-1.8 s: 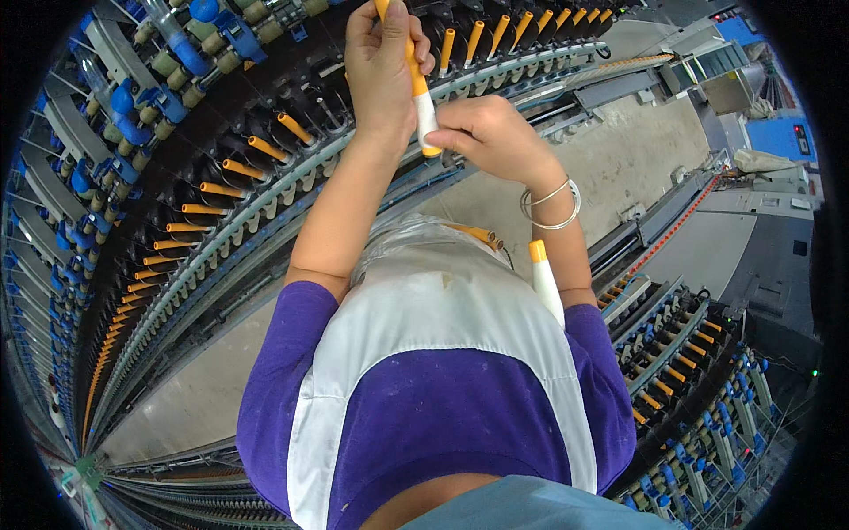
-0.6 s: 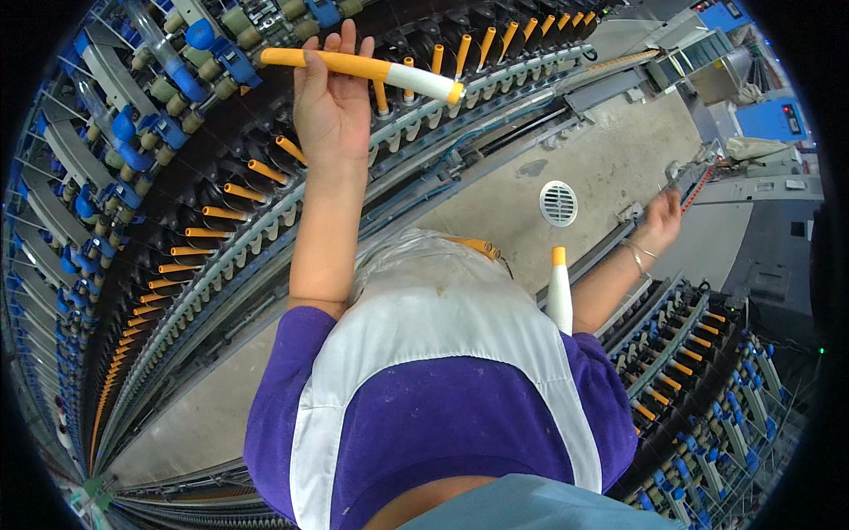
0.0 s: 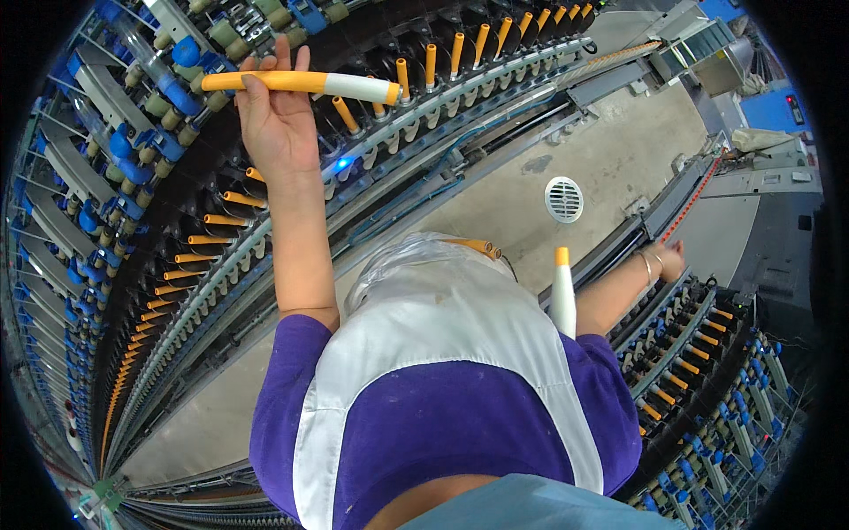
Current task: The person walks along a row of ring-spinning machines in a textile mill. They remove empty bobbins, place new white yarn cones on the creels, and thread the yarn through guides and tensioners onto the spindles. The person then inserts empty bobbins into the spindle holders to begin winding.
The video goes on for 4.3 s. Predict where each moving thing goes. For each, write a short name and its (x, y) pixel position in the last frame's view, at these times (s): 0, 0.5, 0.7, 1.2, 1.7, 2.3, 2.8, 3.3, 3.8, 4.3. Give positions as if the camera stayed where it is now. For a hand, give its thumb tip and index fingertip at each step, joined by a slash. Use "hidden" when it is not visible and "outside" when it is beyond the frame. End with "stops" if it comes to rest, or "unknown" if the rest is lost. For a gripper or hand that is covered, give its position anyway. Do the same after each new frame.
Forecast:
orange bobbin tube with white yarn: (302, 82) (315, 71) (392, 41) (383, 144) (379, 156) (352, 201) (246, 325) (294, 216) (308, 124) (312, 140)
left hand: (248, 77)/(257, 61) (254, 68)/(259, 50) (380, 46)/(373, 20) (410, 167)/(409, 151) (410, 159)/(399, 161) (375, 190)/(372, 194) (253, 315)/(246, 314) (293, 209)/(295, 197) (322, 114)/(292, 109) (357, 169)/(363, 174)
right hand: (672, 214)/(669, 202) (645, 173)/(639, 161) (487, 171)/(474, 169) (447, 162)/(440, 163) (500, 131)/(497, 128) (389, 151)/(390, 153) (356, 154)/(352, 152) (374, 79)/(378, 80) (406, 101)/(396, 104) (249, 19)/(238, 39)

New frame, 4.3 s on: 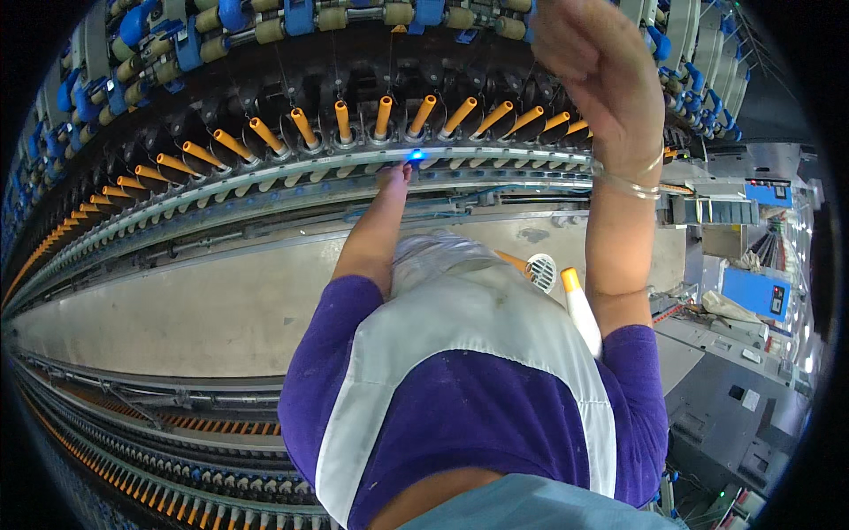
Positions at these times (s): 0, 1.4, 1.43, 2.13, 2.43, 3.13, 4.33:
left hand: (400, 158)/(402, 165) (492, 266)/(499, 249) (471, 269)/(478, 258) (130, 344)/(129, 341) (140, 395)/(141, 395) (49, 348)/(48, 347) (32, 308)/(34, 306)
right hand: (577, 11)/(546, 9) outside outside (110, 322)/(118, 309) (69, 342)/(80, 343) (38, 339)/(46, 340) (23, 315)/(27, 311)

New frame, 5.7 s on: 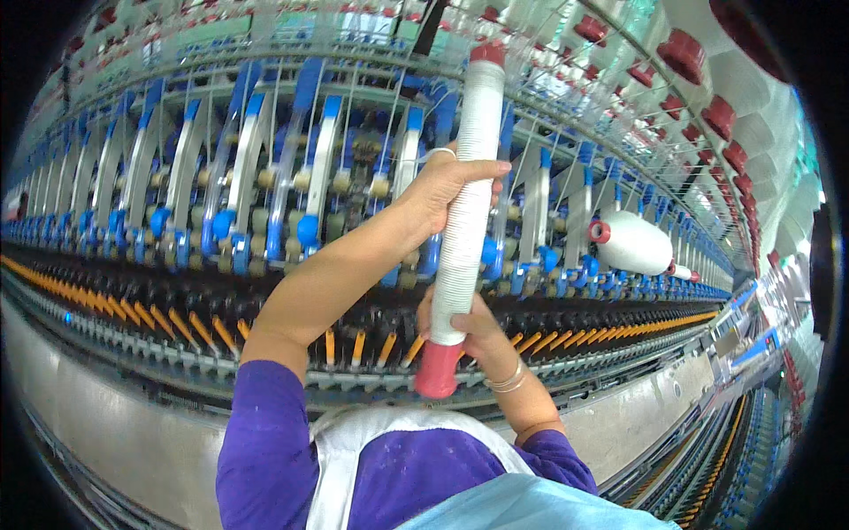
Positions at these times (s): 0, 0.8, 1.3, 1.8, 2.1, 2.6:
nearly empty red roving bobbin: (464, 223) (353, 213) (360, 218) (340, 203) stops
full white roving bobbin with red core: hidden hidden (447, 244) (493, 27) outside outside
left hand: (507, 164)/(497, 154) (332, 138)/(302, 98) (469, 313)/(416, 243) (345, 168)/(324, 135) (351, 167)/(336, 130) (346, 166)/(331, 130)

